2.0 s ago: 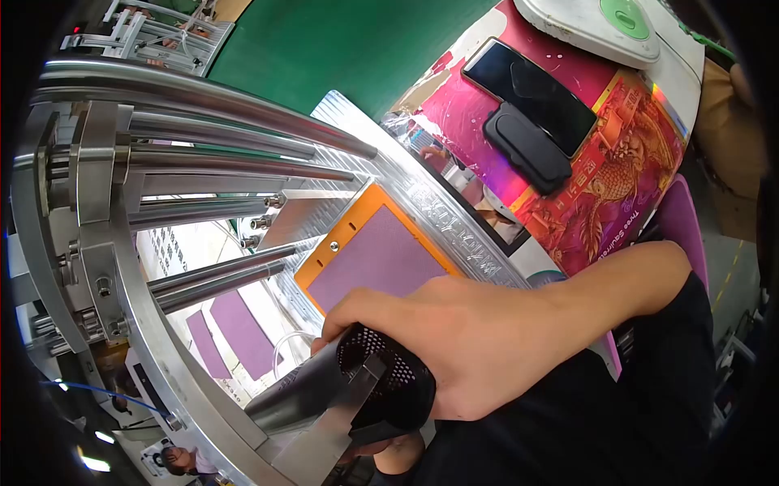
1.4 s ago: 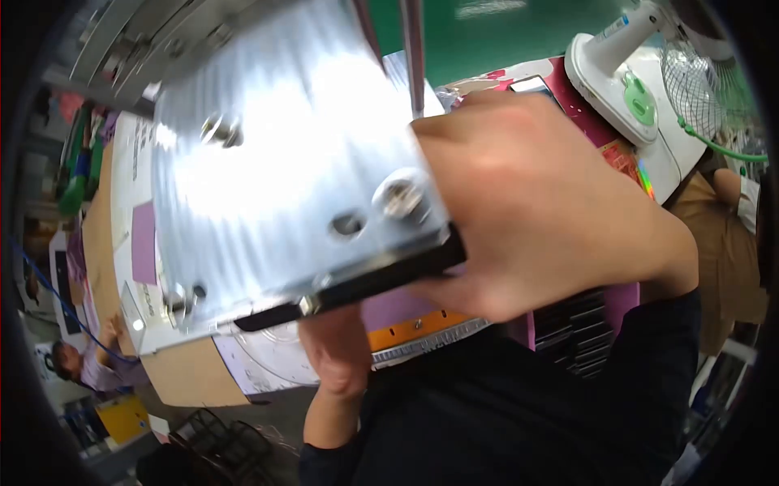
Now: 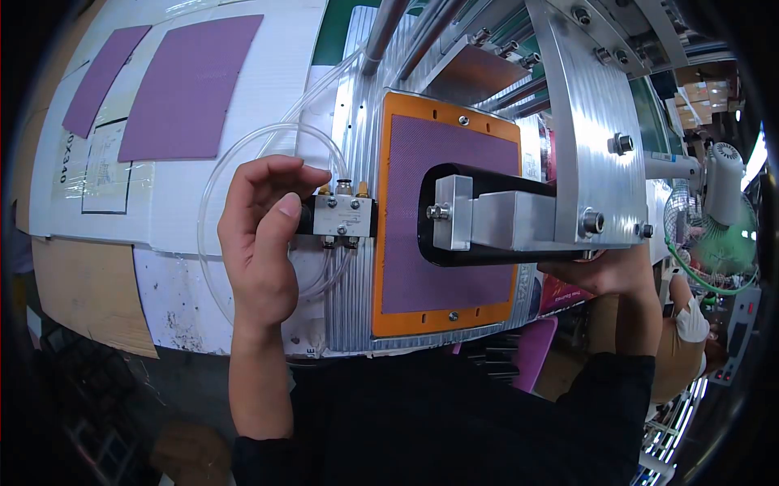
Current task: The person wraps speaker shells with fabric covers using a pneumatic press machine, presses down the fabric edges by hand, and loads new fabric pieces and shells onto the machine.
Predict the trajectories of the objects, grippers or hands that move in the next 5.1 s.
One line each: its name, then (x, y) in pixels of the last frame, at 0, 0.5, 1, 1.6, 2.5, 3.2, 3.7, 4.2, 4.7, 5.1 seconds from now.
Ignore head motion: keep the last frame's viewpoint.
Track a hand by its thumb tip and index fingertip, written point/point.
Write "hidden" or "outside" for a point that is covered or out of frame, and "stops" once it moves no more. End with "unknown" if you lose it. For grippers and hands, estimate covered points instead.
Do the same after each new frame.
black speaker shell: (493, 213) (453, 201) (451, 200) (459, 227) (468, 227) (471, 224) (471, 222) hidden hidden hidden
black-knobbed valve lever: (302, 216) (305, 210) (301, 224) (294, 216) (290, 214) (281, 210) (293, 217) stops
left hand: (288, 204)/(301, 162) (286, 208)/(306, 155) (314, 208)/(320, 161) (307, 208)/(305, 158) (313, 210)/(319, 164) (306, 207)/(313, 156) (303, 355)/(217, 253) (640, 395)/(673, 323) (545, 397)/(575, 325) (437, 384)/(449, 331)
right hand: (547, 270)/(554, 217) (505, 254)/(508, 211) (503, 256)/(508, 205) (501, 261)/(512, 207) (503, 252)/(519, 199) (508, 253)/(522, 189) (504, 253)/(513, 188) (505, 257)/(517, 197) (504, 254)/(518, 193) (504, 263)/(520, 198)

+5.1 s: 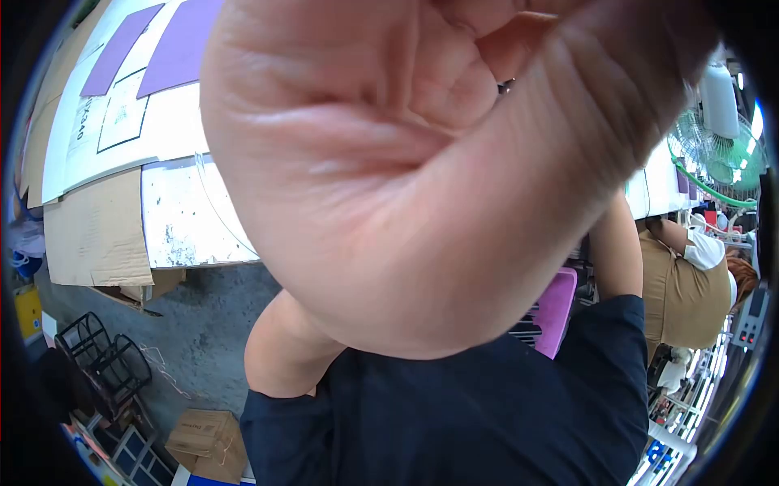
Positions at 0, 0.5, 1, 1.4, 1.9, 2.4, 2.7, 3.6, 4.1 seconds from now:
black speaker shell: hidden hidden (503, 112) (430, 87) (436, 80) (437, 55) (434, 45) (417, 21) (438, 78)
purple fabric cover: (440, 142) (440, 142) (440, 142) (440, 142) (441, 123) (445, 99) (449, 85) (451, 48) (445, 132)
left hand: (418, 195)/(425, 139) (420, 131)/(429, 84) (436, 34)/outside (373, 199)/(367, 175) (382, 180)/(370, 165) (399, 144)/(387, 118) (408, 124)/(393, 97) (422, 109)/(395, 52) (402, 222)/(381, 156)
right hand: (492, 133)/(495, 72) (490, 134)/(494, 72) (490, 131)/(493, 71) (468, 142)/(464, 62) (465, 118)/(465, 54) (457, 68)/(450, 31) (455, 44)/(445, 26) (444, 10)/(432, 15) (463, 111)/(448, 48)

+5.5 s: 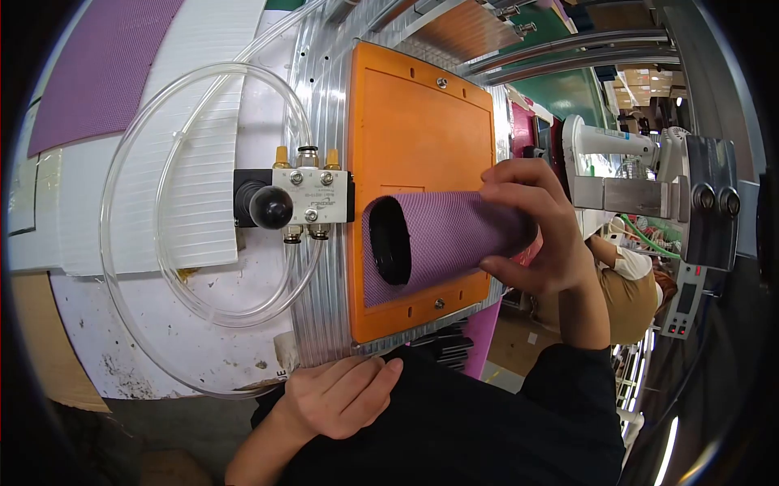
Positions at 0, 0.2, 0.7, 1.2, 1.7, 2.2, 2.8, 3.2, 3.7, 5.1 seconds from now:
black speaker shell: (392, 241) (390, 252) (392, 266) (396, 283) (408, 294) (525, 416) hidden hidden hidden (539, 345)
purple fabric cover: (448, 238) (445, 249) (440, 263) (440, 274) (448, 296) (529, 408) (523, 400) (527, 391) (474, 393) (518, 418)
left hand: (380, 375)/(393, 360) (379, 376)/(393, 360) (379, 376)/(393, 361) (381, 375)/(393, 362) (385, 378)/(390, 361) (509, 417)/(515, 376) (496, 423)/(525, 431) (473, 447)/(460, 352) (386, 387)/(484, 340) (482, 474)/(472, 320)
right hand: (491, 264)/(477, 197) (481, 280)/(462, 206) (470, 292)/(468, 232) (464, 307)/(478, 264) (464, 326)/(494, 284) (510, 411)/(601, 404) (583, 398)/(566, 323) (549, 429)/(559, 326) (491, 481)/outside (553, 431)/(575, 326)

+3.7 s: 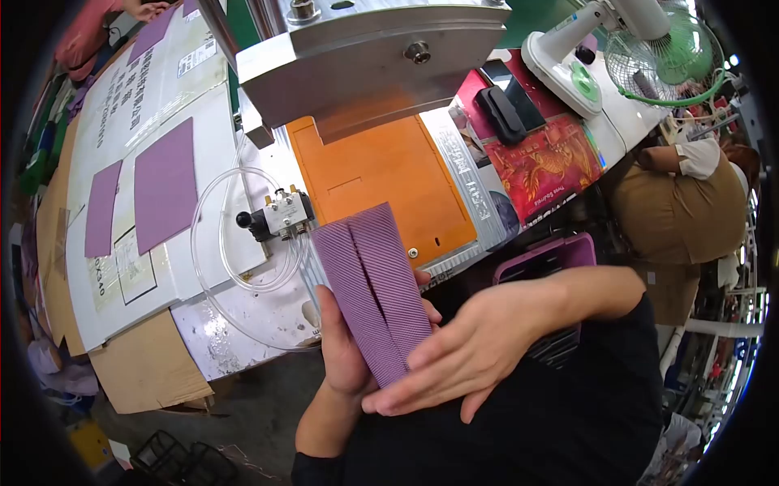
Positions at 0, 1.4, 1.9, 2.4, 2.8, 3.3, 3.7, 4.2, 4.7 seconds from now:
black speaker shell: hidden (343, 234) (366, 296) (379, 271) hidden hidden hidden hidden hidden
purple fabric cover: (375, 298) (379, 306) (402, 308) (386, 284) (374, 304) (232, 343) (300, 383) (324, 385) (377, 297)
left hand: (298, 287)/(395, 260) (302, 324)/(371, 244) (385, 361)/(366, 249) (447, 355)/(320, 305) (293, 288)/(373, 239) (221, 436)/(172, 327) (364, 441)/(251, 460) (398, 406)/(306, 482) (306, 326)/(288, 240)
right hand: (467, 419)/(389, 399) (433, 330)/(370, 212) (446, 336)/(384, 232) (410, 324)/(411, 253) (445, 326)/(386, 200) (360, 455)/(276, 342) (400, 424)/(330, 315) (436, 349)/(358, 252) (414, 273)/(379, 187)

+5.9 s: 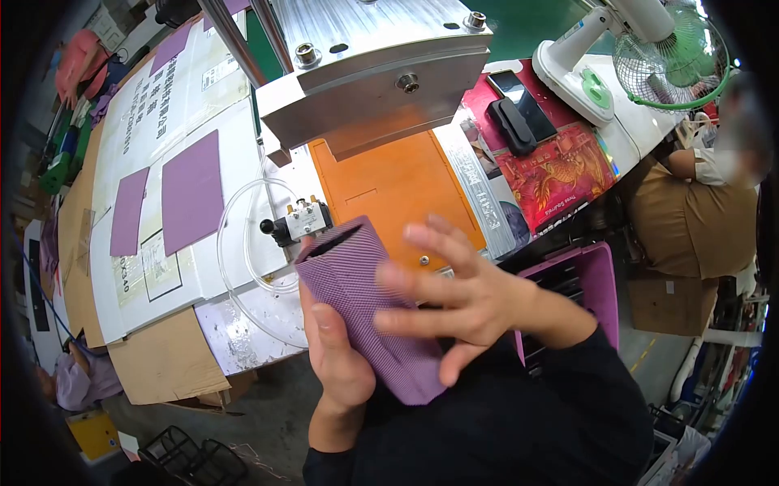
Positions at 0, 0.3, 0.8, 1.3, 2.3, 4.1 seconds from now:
black speaker shell: (333, 242) (358, 249) (393, 297) (424, 311) hidden hidden
purple fabric cover: (370, 312) (395, 327) (424, 296) (466, 307) (456, 272) hidden
left hand: (310, 305)/(315, 243) (324, 306)/(344, 244) (418, 373)/(305, 297) (408, 356)/(299, 278) (376, 291)/(429, 238) (176, 288)/(156, 279)
right hand: (437, 377)/(373, 313) (450, 315)/(390, 245) (438, 359)/(404, 230) (452, 339)/(465, 250) (472, 325)/(469, 226) (486, 25)/(480, 8)

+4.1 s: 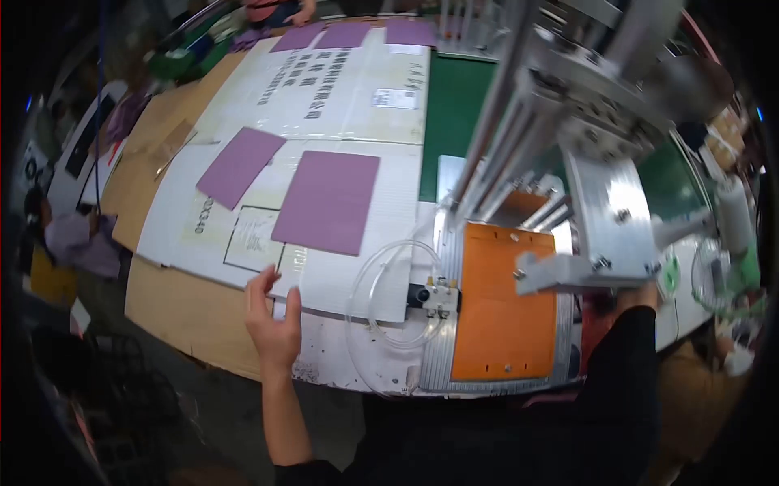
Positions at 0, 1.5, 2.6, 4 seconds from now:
purple fabric cover: (329, 202) (325, 215) (322, 218) (311, 244)
left hand: (293, 291)/(272, 268) (332, 154)/(320, 146) (273, 190)/(290, 177) (267, 304)/(257, 302)
right hand: (617, 180)/(619, 163) (578, 400)/(590, 379) (460, 426)/(460, 412) (323, 237)/(356, 226)

